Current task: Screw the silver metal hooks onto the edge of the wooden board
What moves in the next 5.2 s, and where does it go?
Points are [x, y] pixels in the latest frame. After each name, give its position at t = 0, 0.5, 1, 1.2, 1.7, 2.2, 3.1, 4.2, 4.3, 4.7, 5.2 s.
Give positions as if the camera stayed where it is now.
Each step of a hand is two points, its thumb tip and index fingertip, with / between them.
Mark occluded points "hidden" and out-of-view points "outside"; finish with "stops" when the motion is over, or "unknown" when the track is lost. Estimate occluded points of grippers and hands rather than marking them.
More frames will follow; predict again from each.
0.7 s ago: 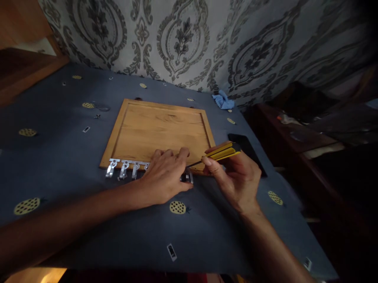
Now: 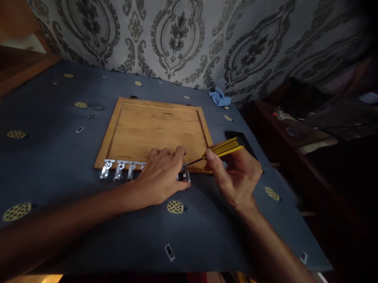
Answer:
right hand: [207, 151]/[209, 159] [203, 151]/[205, 159] [204, 152]/[205, 160] [203, 152]/[206, 161] [204, 152]/[208, 162] [205, 153]/[207, 160] [205, 154]/[206, 161] [200, 152]/[205, 149] [202, 155]/[203, 146] [199, 156]/[202, 154] [199, 157]/[205, 161]

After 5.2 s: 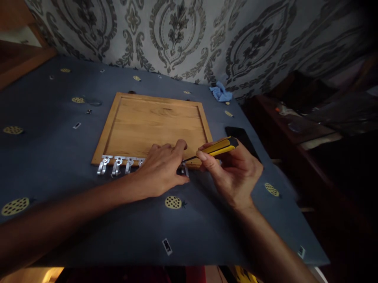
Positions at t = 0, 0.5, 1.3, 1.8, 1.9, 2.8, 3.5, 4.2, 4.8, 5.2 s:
yellow and black screwdriver: [211, 151] [222, 151] [217, 148] [214, 149] [212, 148] [213, 148] [218, 145] [215, 147] [212, 150] [230, 143]
right hand: [197, 151]/[203, 155] [208, 149]/[213, 151] [207, 145]/[211, 150] [200, 150]/[203, 151] [200, 149]/[202, 149] [203, 151]/[200, 147] [210, 143]/[209, 143] [206, 146]/[205, 146] [197, 150]/[203, 153] [223, 138]/[224, 143]

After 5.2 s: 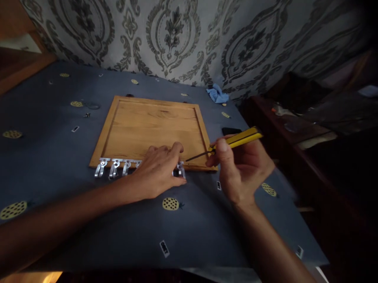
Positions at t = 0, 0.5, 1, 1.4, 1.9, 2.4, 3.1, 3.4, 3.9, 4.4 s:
yellow and black screwdriver: [223, 145] [211, 147] [209, 150] [206, 149] [206, 150] [206, 151] [206, 151] [207, 151] [211, 152] [210, 152]
left hand: [184, 181]/[182, 157] [185, 181]/[183, 157] [184, 184]/[182, 157] [173, 186]/[176, 152] [165, 189]/[170, 154] [174, 187]/[175, 158] [185, 185]/[185, 158] [184, 180]/[184, 154] stops
right hand: [216, 140]/[218, 145] [201, 145]/[204, 148] [198, 148]/[201, 154] [198, 147]/[202, 151] [198, 147]/[204, 157] [199, 148]/[202, 155] [198, 148]/[204, 158] [200, 149]/[203, 157] [199, 151]/[202, 155] [198, 152]/[199, 153]

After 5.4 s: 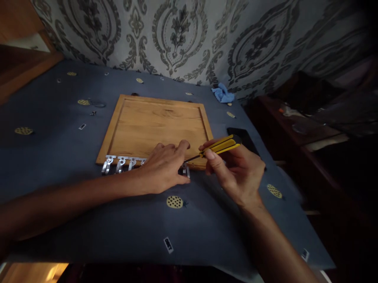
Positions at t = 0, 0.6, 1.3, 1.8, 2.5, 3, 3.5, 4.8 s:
yellow and black screwdriver: [213, 150] [216, 149] [223, 147] [223, 146] [221, 139] [200, 143] [190, 144] [172, 135]
right hand: [204, 149]/[203, 149] [207, 146]/[207, 147] [213, 144]/[213, 145] [213, 142]/[214, 150] [222, 131]/[236, 121] [205, 134]/[207, 135] [198, 142]/[196, 136] [190, 147]/[193, 143]

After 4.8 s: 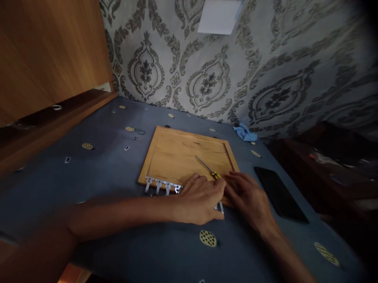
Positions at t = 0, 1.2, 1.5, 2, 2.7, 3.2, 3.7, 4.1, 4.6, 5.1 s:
silver metal hook: [140, 131] [140, 131] [140, 131] [147, 131] [240, 206] [242, 218] [172, 153] [144, 135] [142, 140] [142, 140]
left hand: [225, 218]/[220, 193] [226, 217]/[220, 191] [226, 214]/[222, 193] [225, 214]/[218, 199] [220, 217]/[220, 189] [220, 218]/[220, 189] [226, 219]/[227, 195] [226, 214]/[228, 192] [222, 217]/[220, 189] [221, 216]/[218, 190]
right hand: [223, 183]/[222, 178] [179, 146]/[177, 146] [142, 135]/[141, 131] [150, 135]/[150, 136] [243, 214]/[241, 221] [246, 227]/[244, 233] [178, 158]/[179, 161] [145, 137]/[145, 136] [215, 165]/[213, 164] [219, 176]/[216, 174]

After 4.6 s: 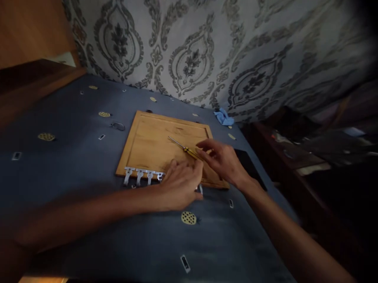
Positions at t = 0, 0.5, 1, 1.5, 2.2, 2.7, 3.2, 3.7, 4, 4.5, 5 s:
yellow and black screwdriver: [187, 150] [191, 152] [239, 171] [239, 174] [239, 174] [237, 172] [232, 169] [233, 172] [226, 172] [229, 172] [236, 176]
right hand: [196, 148]/[195, 148] [200, 159]/[197, 157] [264, 159]/[252, 163] [260, 164]/[250, 164] [253, 164]/[249, 164] [245, 162]/[244, 162] [226, 161]/[230, 152] [230, 162]/[235, 155] [222, 159]/[227, 161] [224, 164]/[223, 161] [227, 166]/[227, 165]

